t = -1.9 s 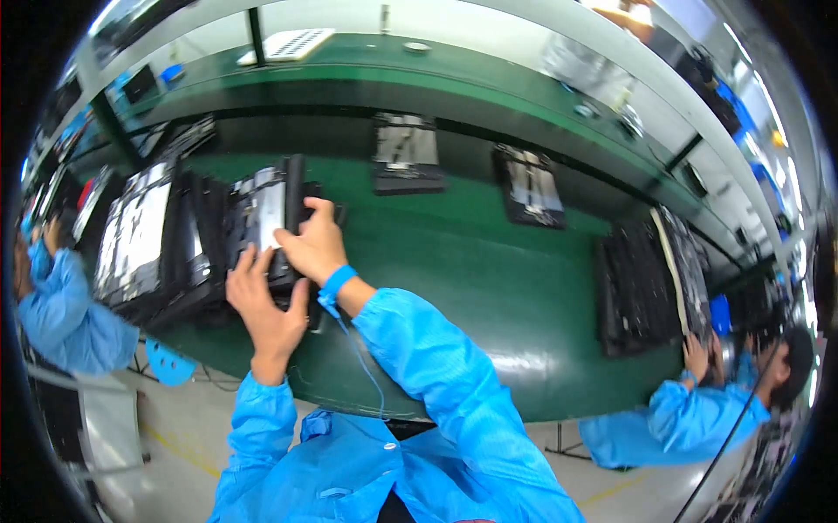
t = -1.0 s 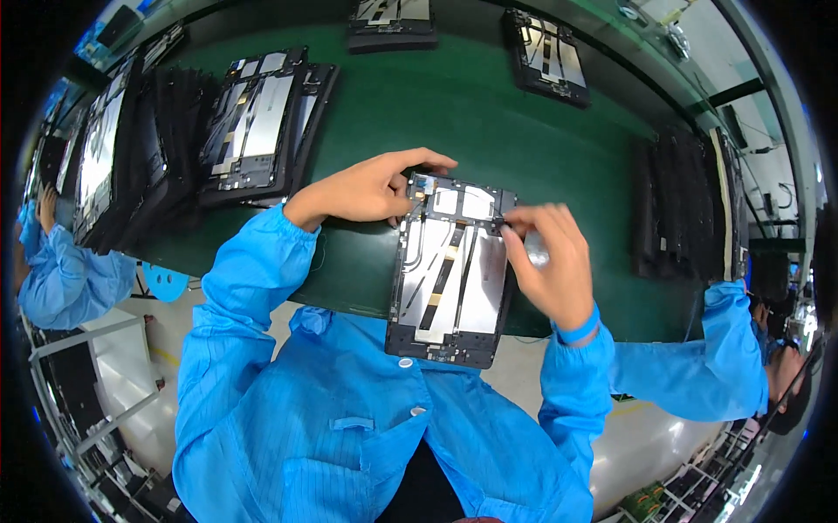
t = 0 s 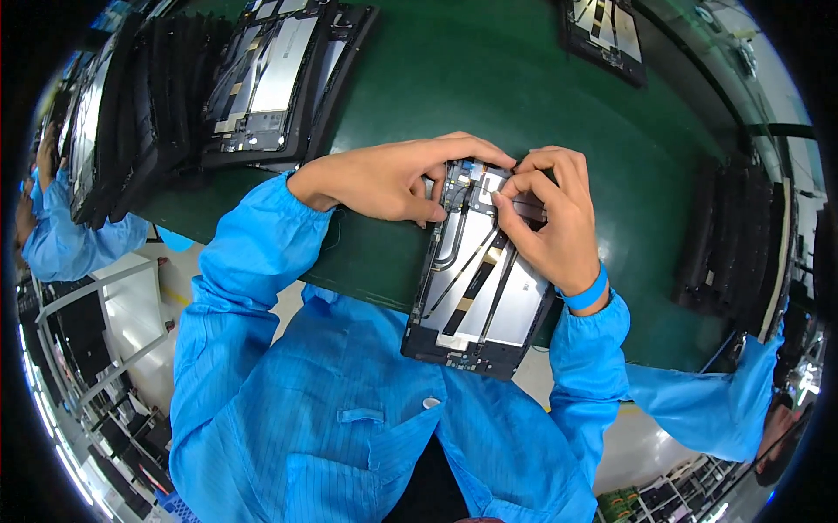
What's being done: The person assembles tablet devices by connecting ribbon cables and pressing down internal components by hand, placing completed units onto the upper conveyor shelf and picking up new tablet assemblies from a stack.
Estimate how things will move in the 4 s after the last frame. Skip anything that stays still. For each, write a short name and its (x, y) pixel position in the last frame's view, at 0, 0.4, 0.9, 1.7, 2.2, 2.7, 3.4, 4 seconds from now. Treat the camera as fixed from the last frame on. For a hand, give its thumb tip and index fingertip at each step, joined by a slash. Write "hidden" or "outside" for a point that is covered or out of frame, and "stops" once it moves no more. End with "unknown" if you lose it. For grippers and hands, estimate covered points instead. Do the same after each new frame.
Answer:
left hand: (436, 220)/(507, 167) (438, 216)/(510, 157) (437, 212)/(508, 147) (428, 221)/(464, 159) (435, 228)/(447, 214) (466, 219)/(495, 166) (501, 292)/(559, 205) (505, 291)/(538, 247)
right hand: (504, 200)/(513, 192) (508, 209)/(516, 199) (512, 226)/(520, 214) (515, 253)/(517, 240) (515, 252)/(518, 240) (535, 236)/(543, 226) (562, 246)/(561, 200) (560, 250)/(577, 228)

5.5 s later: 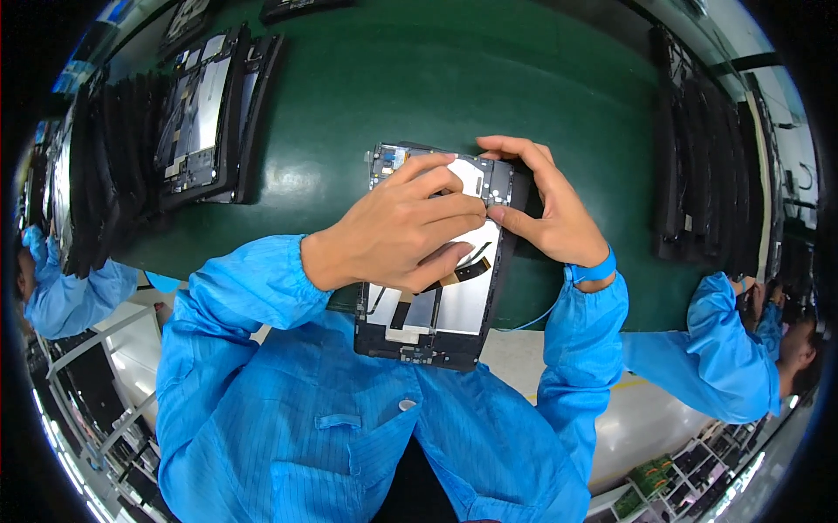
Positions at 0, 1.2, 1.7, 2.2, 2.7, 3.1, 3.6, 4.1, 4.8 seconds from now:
open tablet assembly with ribbon cables: (433, 256) (426, 252) (423, 247) (386, 263) (384, 269) (383, 272) (386, 273) (387, 276) (396, 273)
left hand: (455, 251)/(476, 225) (456, 244)/(479, 224) (451, 243)/(471, 226) (343, 228)/(349, 226) (349, 313)/(359, 296) (352, 314)/(366, 300) (352, 310)/(364, 296) (364, 286)/(368, 270) (366, 267)/(372, 252)
right hand: (494, 217)/(483, 145) (498, 221)/(486, 158) (496, 218)/(485, 159) (463, 210)/(447, 183) (404, 266)/(392, 263) (402, 259)/(387, 260) (410, 265)/(398, 262) (408, 240)/(395, 235) (403, 223)/(396, 222)

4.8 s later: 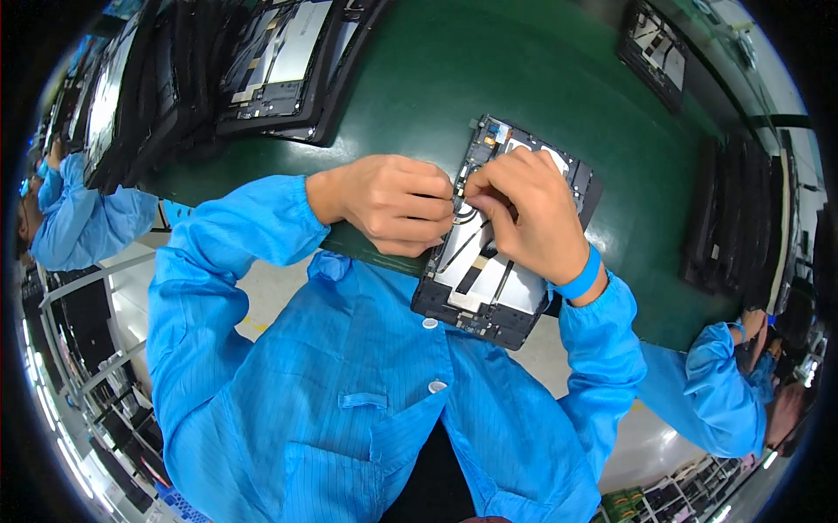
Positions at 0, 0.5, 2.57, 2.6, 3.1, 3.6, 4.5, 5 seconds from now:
open tablet assembly with ribbon cables: (501, 235) (505, 245) outside stops
open tablet assembly with ribbon cables: hidden hidden outside outside outside (519, 145) (504, 250) (507, 254)
left hand: (433, 235)/(444, 221) (444, 203)/(458, 188) outside outside outside (437, 141)/(438, 130) (454, 204)/(445, 187) (435, 366)/(471, 281)
right hand: (481, 199)/(479, 195) (485, 173)/(481, 153) (616, 146)/(622, 124) (617, 147)/(622, 124) (611, 129)/(620, 99) (654, 101)/(617, 70) (539, 189)/(522, 166) (572, 180)/(563, 163)

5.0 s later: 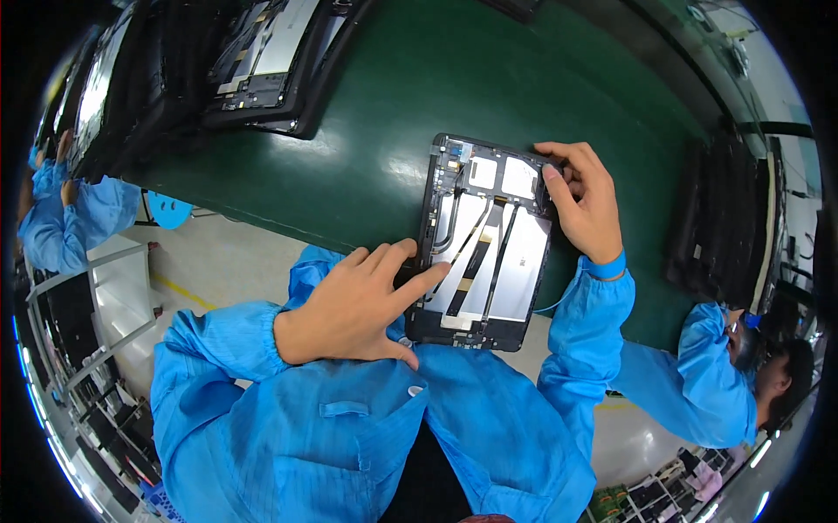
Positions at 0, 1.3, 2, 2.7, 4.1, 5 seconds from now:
open tablet assembly with ribbon cables: (483, 243) (636, 28) outside stops
open tablet assembly with ribbon cables: (516, 7) outside (513, 92) (452, 235) (446, 213) (439, 212)
left hand: (411, 356)/(446, 270) outside (466, 107)/(445, 66) (416, 195)/(394, 201) (420, 198)/(402, 195) (425, 202)/(402, 202)
right hand: (550, 171)/(541, 155) (595, 81)/(609, 69) (618, 115)/(618, 86) (472, 189)/(480, 179) (450, 188)/(465, 180) (452, 180)/(455, 163)

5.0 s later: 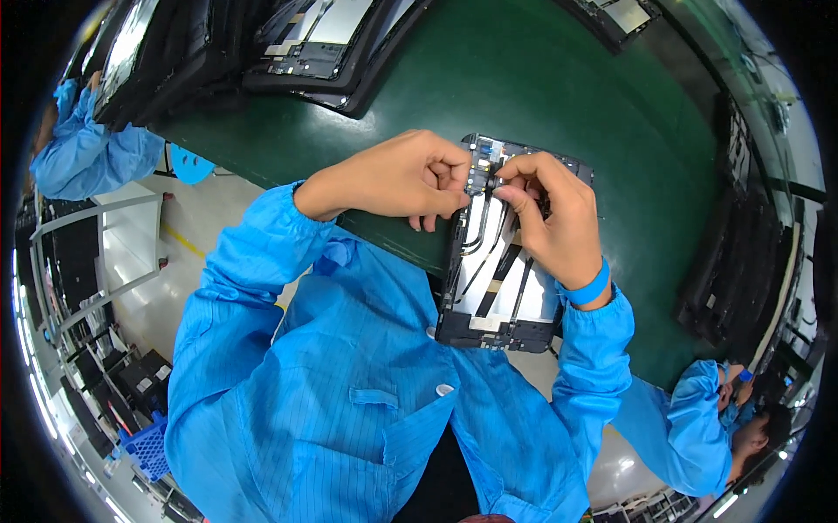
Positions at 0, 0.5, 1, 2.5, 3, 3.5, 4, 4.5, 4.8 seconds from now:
left hand: (468, 209)/(444, 205) (467, 208)/(444, 203) (466, 208)/(445, 207) (473, 212)/(475, 196) (506, 199)/(512, 143) (517, 252)/(551, 150) (521, 264)/(554, 219) (499, 247)/(551, 222) (508, 240)/(555, 219)
right hand: (500, 192)/(506, 177) (510, 191)/(512, 178) (508, 191)/(514, 183) (538, 202)/(539, 171) (572, 214)/(584, 187) (574, 218)/(588, 190) (573, 221)/(583, 189) (572, 224)/(581, 188) (566, 201)/(584, 172)

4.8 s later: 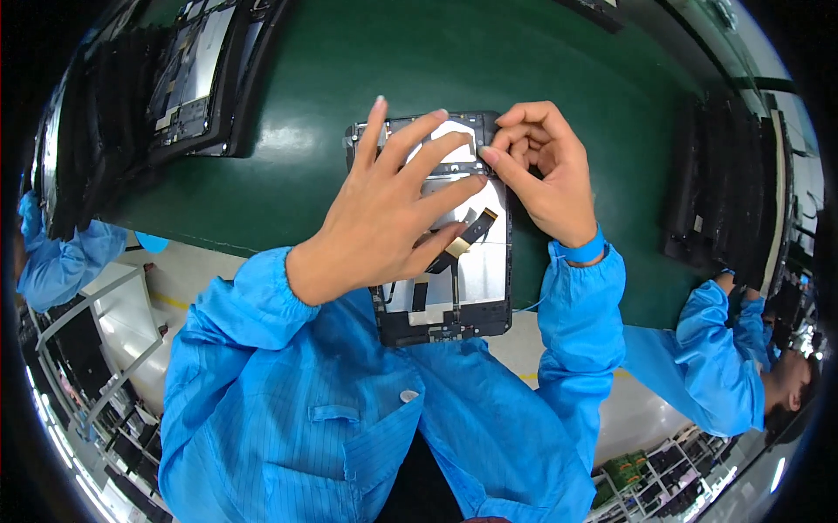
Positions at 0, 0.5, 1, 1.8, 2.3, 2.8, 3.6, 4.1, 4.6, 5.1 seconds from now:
open tablet assembly with ribbon cables: (437, 230) (435, 233) (435, 230) (425, 231) (437, 227) (439, 227) (443, 220) stops
left hand: (435, 223)/(475, 185) (423, 223)/(466, 190) (427, 224)/(472, 190) (334, 214)/(360, 202) (358, 297)/(381, 282) (360, 295)/(379, 281) (366, 252)/(378, 236) (368, 244)/(378, 225) (366, 237)/(379, 224) (368, 204)/(385, 191)
right hand: (484, 161)/(495, 123) (467, 147)/(477, 125) (490, 174)/(483, 96) (480, 185)/(473, 149) (414, 255)/(405, 248) (432, 250)/(414, 240) (418, 213)/(404, 202) (417, 202)/(403, 196) (415, 208)/(389, 192) (400, 176)/(400, 167)

